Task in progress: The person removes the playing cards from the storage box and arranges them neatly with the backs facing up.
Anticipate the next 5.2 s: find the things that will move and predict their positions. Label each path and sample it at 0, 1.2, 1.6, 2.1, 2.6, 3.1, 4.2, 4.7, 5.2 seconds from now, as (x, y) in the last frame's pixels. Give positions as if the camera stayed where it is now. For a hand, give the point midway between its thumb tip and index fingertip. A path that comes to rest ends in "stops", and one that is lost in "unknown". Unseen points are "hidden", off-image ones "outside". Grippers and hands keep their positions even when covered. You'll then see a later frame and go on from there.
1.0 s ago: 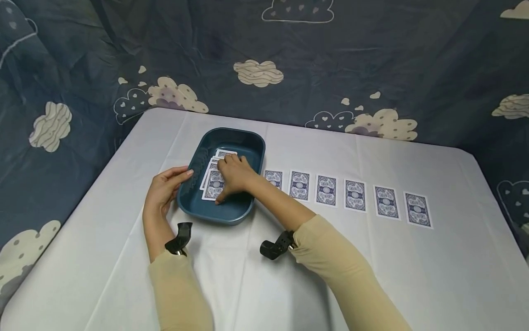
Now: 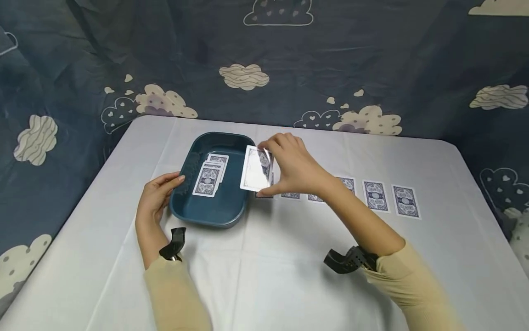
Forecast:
blue-backed playing card: (257, 169) (271, 231) stops
blue-backed playing card: (207, 181) (207, 181) (207, 181) (207, 181) (207, 181) (208, 185) (209, 188) (207, 187) (252, 161)
right hand: (266, 173) (278, 231) (276, 227) (264, 191) (209, 181) (221, 188) (221, 189) (217, 186) (260, 164)

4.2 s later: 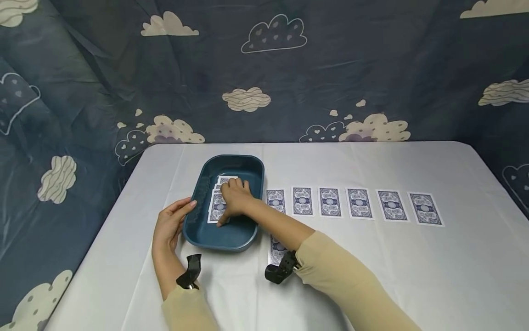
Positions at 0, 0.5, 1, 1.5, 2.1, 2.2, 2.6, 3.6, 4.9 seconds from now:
blue-backed playing card: (218, 208) (216, 207) (255, 182) (309, 244) (309, 246) (308, 246) (305, 250) stops
right hand: (229, 209) (225, 206) (263, 184) (316, 242) (314, 245) (315, 245) (309, 238) (226, 210) (227, 206)

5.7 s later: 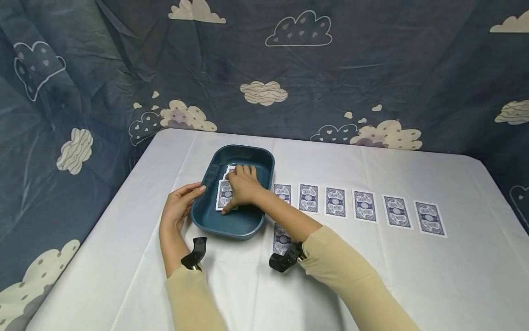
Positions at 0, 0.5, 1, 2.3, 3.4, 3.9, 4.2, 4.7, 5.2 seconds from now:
blue-backed playing card: (226, 195) (237, 181) (274, 182) (342, 246) stops
right hand: (233, 195) (243, 180) (280, 184) (345, 246) (313, 214) (249, 186) (231, 182) (236, 190) (232, 185)

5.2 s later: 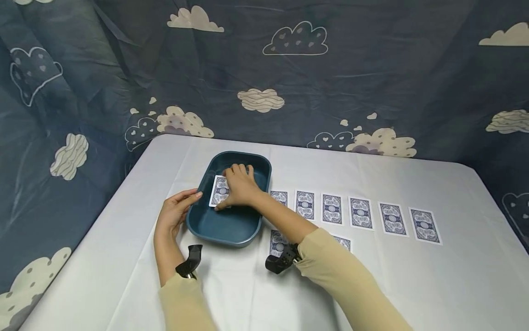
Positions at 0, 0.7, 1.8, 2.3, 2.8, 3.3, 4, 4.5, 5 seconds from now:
blue-backed playing card: (221, 191) (257, 181) (380, 256) (378, 259) stops
right hand: (229, 191) (263, 181) (377, 254) (376, 259) (358, 227) (293, 194) (234, 191) stops

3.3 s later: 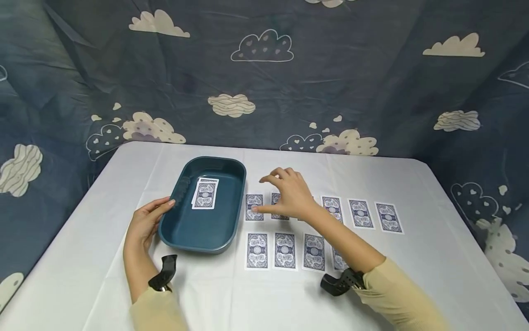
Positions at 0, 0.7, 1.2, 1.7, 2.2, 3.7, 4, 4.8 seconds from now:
blue-backed playing card: (204, 195) (204, 195) (201, 198) (200, 196) (209, 180) (374, 255) (377, 257) (376, 259)
right hand: (264, 195) (206, 195) (210, 197) (208, 194) (218, 178) (375, 254) (376, 257) (289, 190)

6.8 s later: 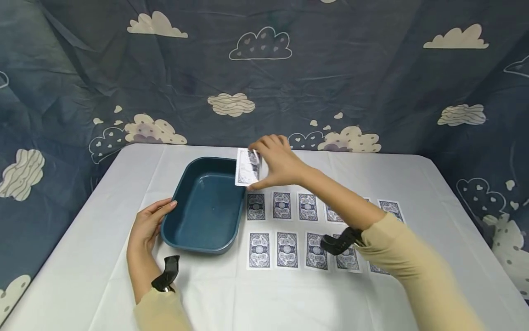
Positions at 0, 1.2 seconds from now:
blue-backed playing card: (248, 167) (409, 246)
right hand: (258, 169) (413, 246)

